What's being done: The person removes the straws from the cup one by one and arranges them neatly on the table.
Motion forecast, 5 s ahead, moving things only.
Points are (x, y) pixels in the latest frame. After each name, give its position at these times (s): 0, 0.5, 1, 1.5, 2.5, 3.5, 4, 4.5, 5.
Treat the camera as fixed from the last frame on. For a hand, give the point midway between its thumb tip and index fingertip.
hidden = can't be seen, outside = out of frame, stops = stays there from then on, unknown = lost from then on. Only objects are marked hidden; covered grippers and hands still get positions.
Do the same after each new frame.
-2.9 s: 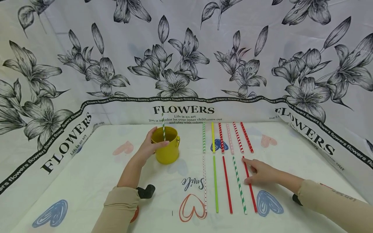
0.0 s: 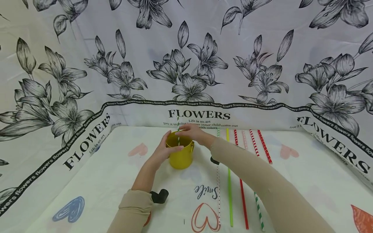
green and white striped straw: (179, 138) (181, 136) (188, 130) (196, 127) (231, 125) (259, 146) (271, 162) (280, 181) (285, 198)
right hand: (173, 131) (174, 129) (183, 119) (197, 107) (225, 108) (252, 129) (261, 144) (269, 163) (270, 179)

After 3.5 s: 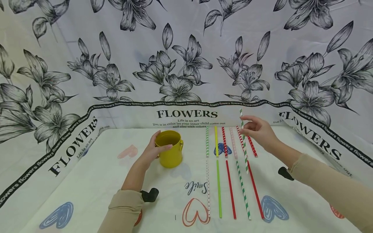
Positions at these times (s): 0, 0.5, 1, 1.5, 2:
green and white striped straw: (244, 140) (255, 155) (264, 172) (270, 188) (269, 189)
right hand: (236, 125) (246, 139) (254, 156) (256, 172) (256, 174)

